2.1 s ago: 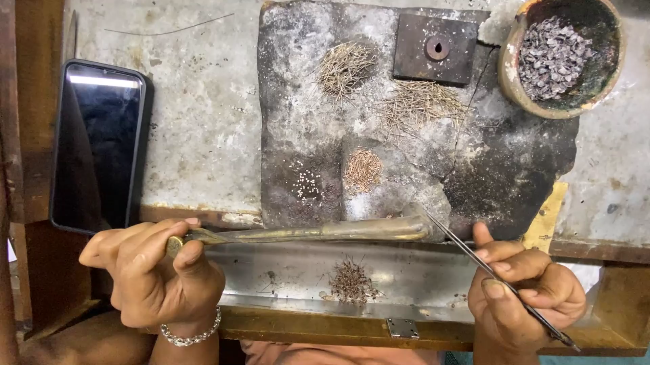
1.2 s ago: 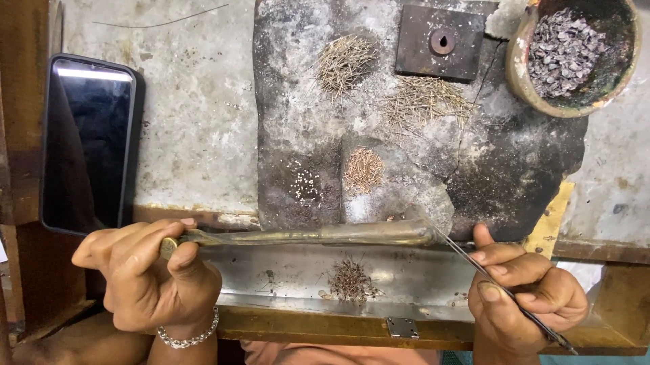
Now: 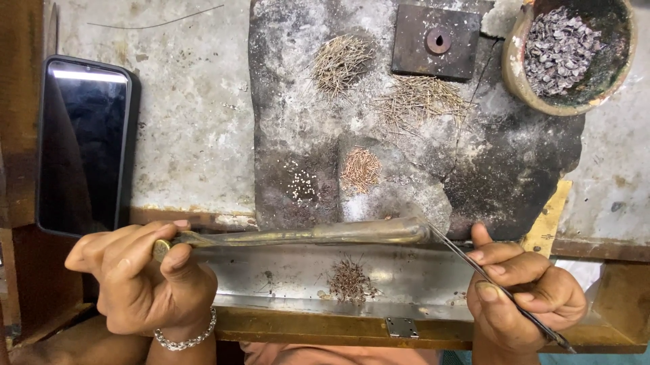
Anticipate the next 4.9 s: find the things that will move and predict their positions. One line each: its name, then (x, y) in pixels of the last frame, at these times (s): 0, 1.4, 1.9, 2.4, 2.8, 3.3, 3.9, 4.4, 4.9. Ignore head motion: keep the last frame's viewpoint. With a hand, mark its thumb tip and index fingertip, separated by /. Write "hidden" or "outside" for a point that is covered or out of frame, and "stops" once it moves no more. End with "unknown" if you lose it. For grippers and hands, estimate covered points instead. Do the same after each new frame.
brass gas torch: (297, 236) (296, 237) (281, 231) (275, 228) (272, 227) (286, 235) (258, 225) (241, 221) (255, 219)
steel tweezers: (500, 288) (502, 288) (491, 280) (493, 282) (498, 291) (492, 292) (505, 298) (551, 234) (570, 228)
left hand: (177, 249)/(170, 233) (177, 247)/(174, 230) (159, 248)/(153, 235) (149, 248)/(145, 237) (149, 250)/(145, 237) (157, 255)/(159, 244) (122, 261)/(127, 247) (92, 256)/(106, 245) (117, 253)/(126, 243)
right hand: (485, 289)/(519, 304) (488, 290)/(520, 305) (491, 290)/(522, 307) (490, 294)/(523, 307) (493, 298)/(528, 309) (480, 294)/(517, 308) (492, 301)/(527, 308) (514, 241)/(566, 238) (523, 218)/(575, 235)

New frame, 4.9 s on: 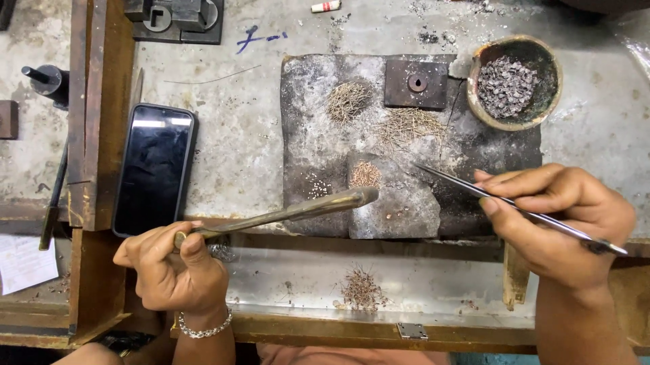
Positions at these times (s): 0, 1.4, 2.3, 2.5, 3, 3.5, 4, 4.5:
brass gas torch: (282, 215) (316, 226) (316, 236) (318, 235) (318, 235) (318, 235) (318, 234) (300, 231)
steel tweezers: (518, 208) (486, 254) (492, 261) (491, 261) (491, 260) (491, 260) (491, 261) (486, 258)
left hand: (189, 233)/(189, 231) (229, 230)/(221, 220) (225, 235)/(218, 226) (230, 234)/(220, 227) (230, 235)/(220, 227) (229, 234)/(220, 229) (231, 234)/(221, 226) (213, 234)/(202, 228)
right hand: (485, 205)/(521, 213) (481, 261)/(511, 268) (483, 265)/(512, 271) stops

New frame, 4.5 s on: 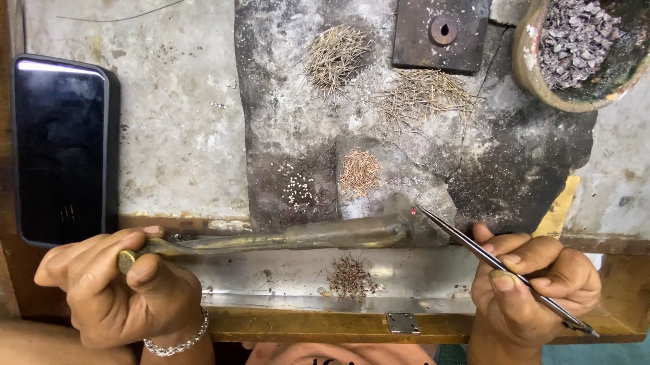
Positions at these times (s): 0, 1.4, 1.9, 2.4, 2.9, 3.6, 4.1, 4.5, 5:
brass gas torch: (274, 241) (255, 237) (240, 232) (241, 234) (247, 237) (244, 239) (243, 238) (242, 233) (244, 232)
steel tweezers: (506, 270) (425, 330) (565, 257) (539, 227) (555, 311) (564, 296) (577, 294) (573, 294) (579, 276)
left hand: (142, 266)/(136, 245) (108, 279)/(112, 255) (87, 283)/(89, 265) (88, 291)/(93, 264) (99, 283)/(101, 265) (97, 290)/(96, 265) (97, 287)/(98, 263) (96, 285)/(97, 261) (102, 280)/(105, 258)
right hand: (501, 279)/(538, 290) (401, 329)/(425, 335) (522, 243)/(576, 264) (499, 216)/(548, 240) (529, 293)/(580, 330) (530, 277)/(589, 309) (551, 288)/(615, 316) (544, 291)/(573, 322) (571, 267)/(606, 283)

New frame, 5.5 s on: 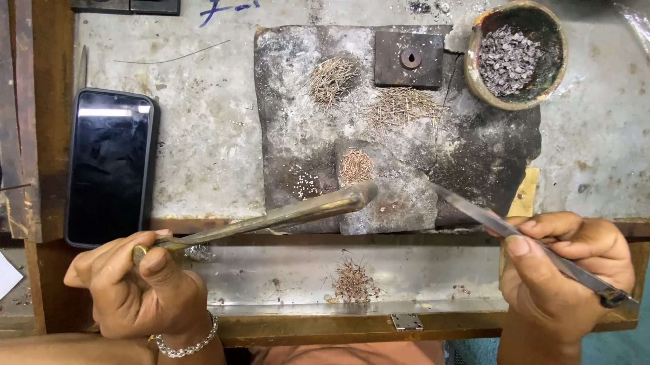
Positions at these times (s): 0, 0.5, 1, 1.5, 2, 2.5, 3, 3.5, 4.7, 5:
brass gas torch: (262, 221) (293, 229) (296, 236) (293, 239) (294, 240) (294, 240) (295, 237) (294, 238) (270, 232) (265, 233)
steel tweezers: (532, 244) (482, 239) (484, 247) (481, 240) (483, 241) (482, 242) (483, 241) (485, 242) (436, 288) (505, 289)
left hand: (151, 250)/(147, 244) (189, 245)/(185, 232) (191, 248)/(185, 235) (186, 252)/(179, 237) (186, 253)/(178, 238) (190, 249)/(180, 238) (192, 247)/(182, 238) (188, 249)/(179, 239) (163, 252)/(155, 244) (161, 254)/(152, 246)
right hand: (516, 243)/(560, 250) (483, 249)/(514, 257) (485, 257)/(517, 266) (484, 249)/(515, 253) (484, 251)/(516, 252) (482, 252)/(514, 254) (483, 253)/(514, 253) (484, 253)/(515, 254) (420, 288)/(448, 291) (493, 300)/(534, 300)

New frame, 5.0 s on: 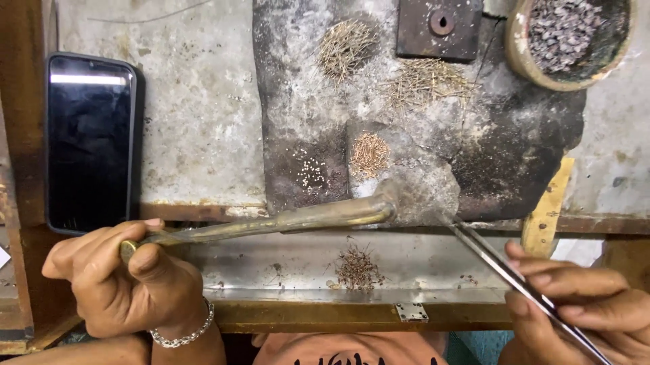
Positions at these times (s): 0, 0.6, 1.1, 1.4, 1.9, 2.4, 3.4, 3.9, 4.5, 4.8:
brass gas torch: (264, 225) (260, 226) (262, 224) (266, 222) (278, 220) (278, 225) (288, 238) stops
steel tweezers: (530, 295) (530, 268) (550, 249) (553, 243) (494, 283) (507, 240) (502, 244) stops
left hand: (145, 251)/(137, 239) (138, 257)/(135, 242) (143, 250)/(139, 240) (143, 249)/(140, 241) (152, 238)/(154, 233) (158, 244)/(157, 229) (167, 250)/(159, 232) stops
right hand: (514, 306)/(565, 312) (507, 262)/(556, 293) (535, 245)/(578, 264) (552, 243)/(584, 255) (483, 291)/(524, 309) (501, 244)/(536, 252) (499, 253)/(533, 256) stops

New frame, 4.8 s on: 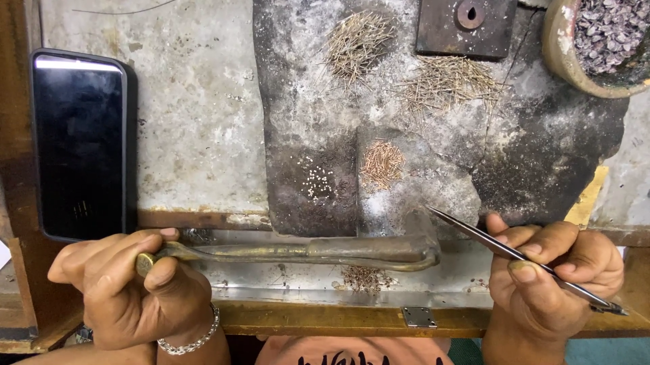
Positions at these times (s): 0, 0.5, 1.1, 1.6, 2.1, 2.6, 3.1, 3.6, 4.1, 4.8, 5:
brass gas torch: (292, 252) (296, 251) (278, 249) (267, 246) (270, 240) (261, 223) (233, 222) (241, 225) (260, 219) (267, 230) (275, 234)
steel tweezers: (523, 260) (525, 259) (525, 258) (530, 263) (462, 307) (444, 307) (435, 301) (534, 275) (516, 257) (513, 286) (516, 295)
left hand: (162, 271)/(155, 245) (166, 271)/(158, 242) (143, 267)/(138, 247) (130, 275)/(129, 254) (129, 271)/(126, 250) (130, 260)/(125, 241) (31, 311)/(51, 277) (42, 270)/(61, 246) (95, 235)/(91, 221) (103, 241)/(98, 229) (121, 242)/(114, 221)
right hand: (519, 269)/(560, 276) (522, 270)/(561, 276) (522, 268)/(563, 275) (526, 273)/(568, 281) (430, 301)/(462, 309) (411, 306)/(427, 302) (412, 301)/(439, 306) (517, 273)/(573, 281) (518, 253)/(558, 262) (520, 288)/(572, 304) (518, 305)/(574, 316)

